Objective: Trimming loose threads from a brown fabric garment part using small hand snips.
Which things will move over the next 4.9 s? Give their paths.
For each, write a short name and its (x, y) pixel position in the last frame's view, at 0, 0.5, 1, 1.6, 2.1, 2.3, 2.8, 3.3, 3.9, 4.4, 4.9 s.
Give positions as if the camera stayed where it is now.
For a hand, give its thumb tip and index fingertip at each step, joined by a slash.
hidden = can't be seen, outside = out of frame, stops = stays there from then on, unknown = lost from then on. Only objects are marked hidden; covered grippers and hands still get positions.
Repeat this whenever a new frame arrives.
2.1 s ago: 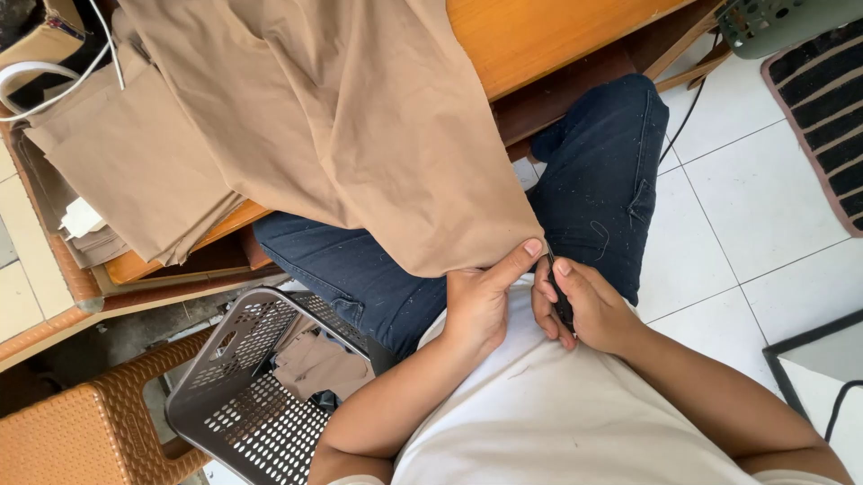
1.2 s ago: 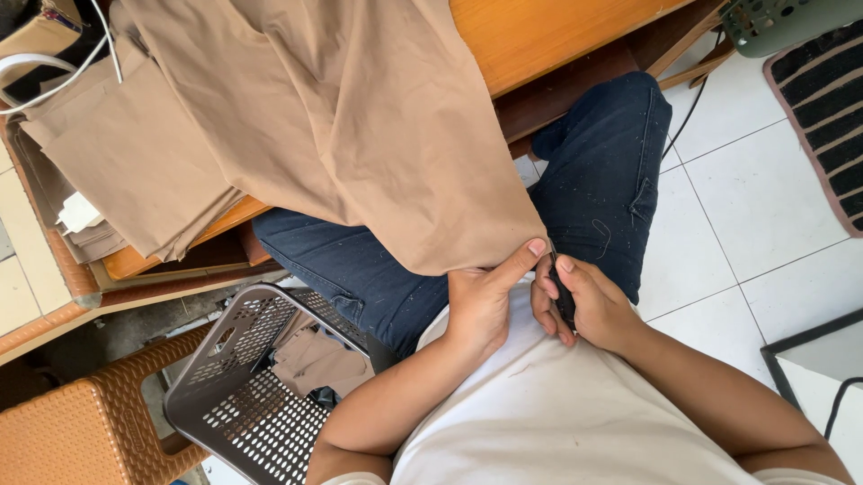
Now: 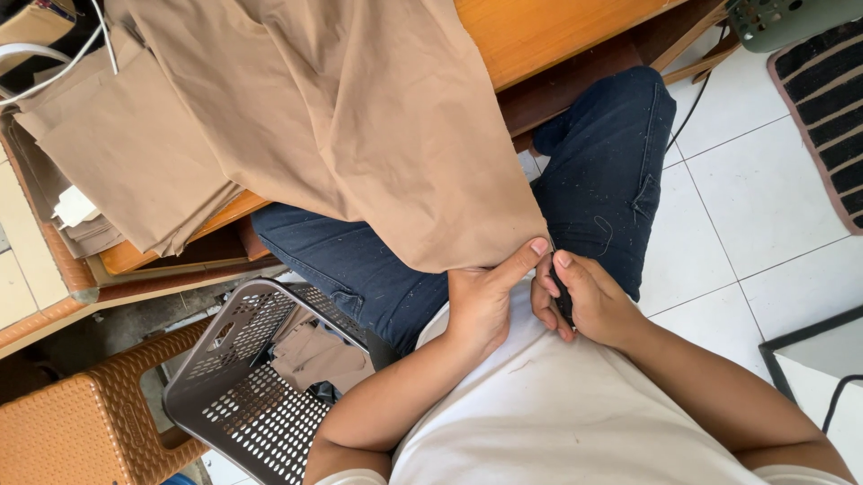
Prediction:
left hand: (545, 247)/(521, 218) (557, 252)/(534, 226) (555, 253)/(540, 235) (563, 260)/(553, 248) (557, 254)/(548, 252) (559, 255)/(551, 250) (559, 255)/(549, 244) (558, 256)/(548, 245) (558, 257)/(548, 246) (559, 255)/(552, 248) (555, 254)/(553, 258)

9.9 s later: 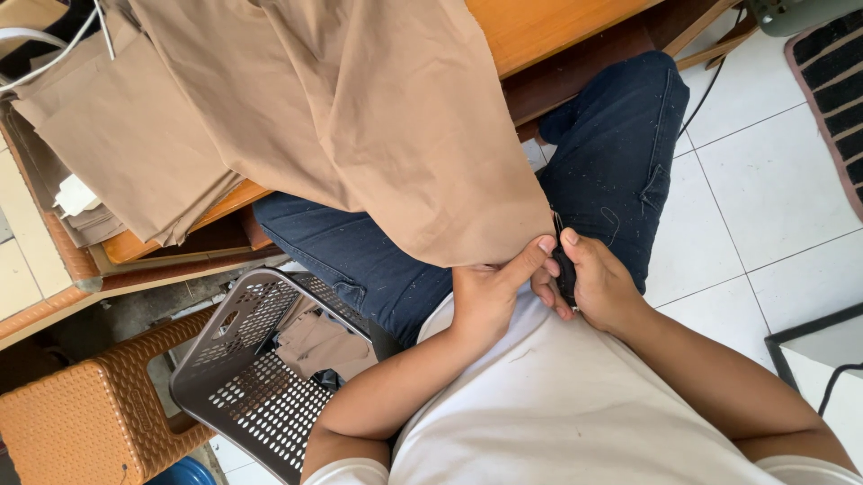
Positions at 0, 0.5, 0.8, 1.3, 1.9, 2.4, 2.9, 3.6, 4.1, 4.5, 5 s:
large brown fabric garment piece: (378, 102) (368, 88) (341, 69) (319, 54) outside outside outside outside outside (261, 74) (326, 55)
small black thread snips: (565, 267) (578, 255) (593, 218) (638, 163) (723, 51) outside outside outside outside (722, 146) (664, 177)
left hand: (559, 245)/(558, 254) (570, 252)/(565, 241) (569, 256)/(553, 220) (512, 266)/(524, 241) (579, 38)/(559, 45) outside outside outside outside (394, 134)/(392, 151) (502, 133)/(456, 106)
right hand: (566, 230)/(554, 277) (575, 226)/(560, 253) (554, 221)/(570, 232) (587, 169)/(619, 173) (643, 63)/(690, 68) outside outside outside (623, 15)/(686, 3) (622, 165)/(685, 168) (607, 159)/(644, 182)

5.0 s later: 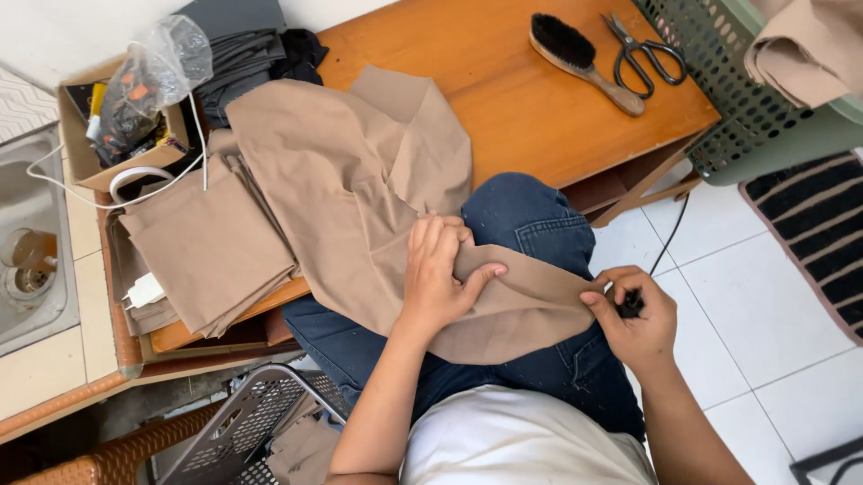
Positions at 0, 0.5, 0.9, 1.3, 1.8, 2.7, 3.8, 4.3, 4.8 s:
large brown fabric garment piece: (380, 209) (372, 220) (372, 225) (374, 225) (380, 216) (377, 209) (380, 213) stops
small black thread snips: (628, 302) (616, 289) (600, 287) (600, 266) (576, 257) (576, 265) stops
left hand: (503, 265)/(470, 247) (491, 262)/(476, 259) (526, 296)/(530, 291) (538, 309)/(565, 279) (559, 323)/(563, 277) (553, 326)/(557, 284) stops
right hand: (584, 286)/(615, 305) (563, 272)/(598, 296) (556, 263)/(583, 292) (617, 240)/(598, 263) (583, 225)/(618, 277) (577, 238)/(604, 289) stops

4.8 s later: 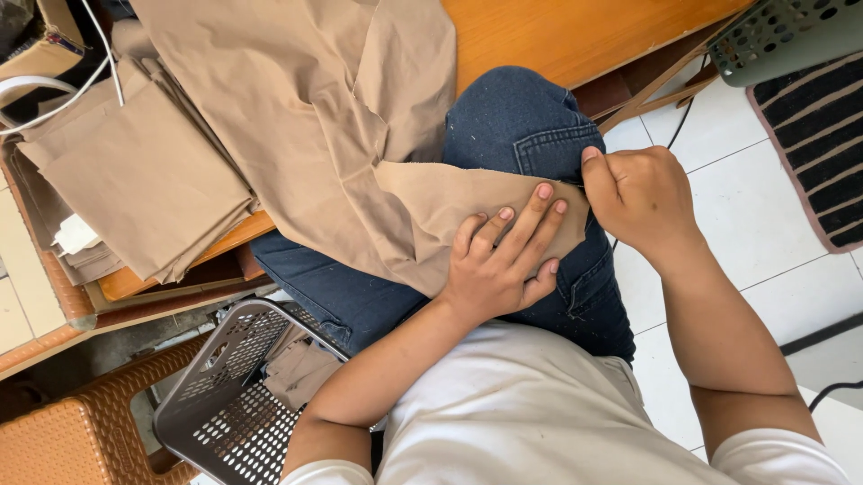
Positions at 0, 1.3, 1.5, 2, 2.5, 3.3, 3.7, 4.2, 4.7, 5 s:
large brown fabric garment piece: (343, 128) (354, 126) (356, 133) (364, 167) (355, 188) (333, 189) stops
small black thread snips: (580, 185) (699, 244) (694, 250) (680, 292) (681, 297) (572, 294) (581, 276) (502, 327) (491, 322) (492, 323)
left hand: (554, 257)/(567, 206) (475, 220)/(470, 215) (465, 243)/(464, 246) (435, 283)/(439, 299) (481, 319)/(484, 321) (440, 298)/(413, 319) (475, 320)/(482, 304) (492, 339)/(499, 317) (492, 330)/(494, 317) (491, 331)/(493, 318)
right hand: (593, 146)/(617, 209) (646, 234)/(675, 232) (644, 253)/(662, 249) (618, 293)/(630, 275) (620, 288)/(629, 285) (534, 298)/(531, 293) (603, 281)/(559, 261) (514, 307)/(511, 318) (497, 299)/(513, 313) (499, 293)/(521, 318)

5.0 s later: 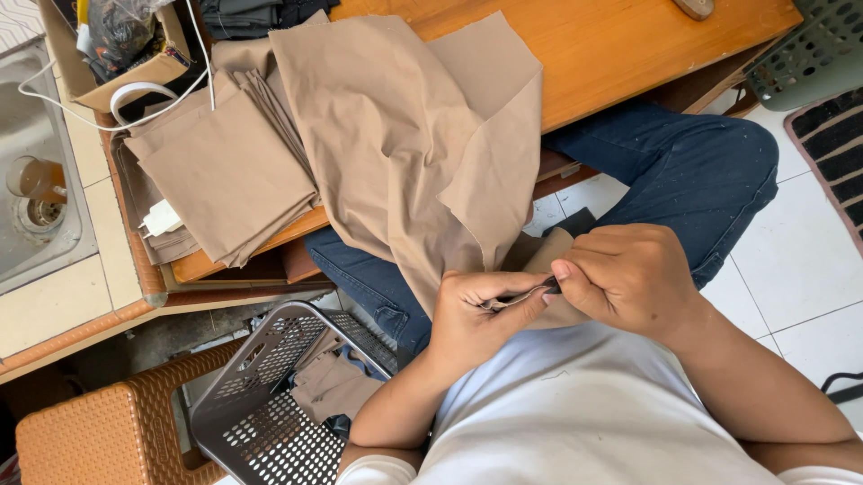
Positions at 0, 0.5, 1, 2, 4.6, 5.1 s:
large brown fabric garment piece: (413, 152) (413, 152) (415, 152) (406, 125) hidden (392, 140)
small black thread snips: (553, 284) (552, 283) (554, 283) (761, 156) hidden hidden
left hand: (552, 293)/(555, 279) (552, 294)/(555, 281) (557, 293)/(559, 280) (452, 235)/(454, 226) unknown
right hand: (563, 252)/(580, 284) (561, 247)/(587, 288) (563, 245)/(597, 293) (809, 115)/(726, 165) unknown

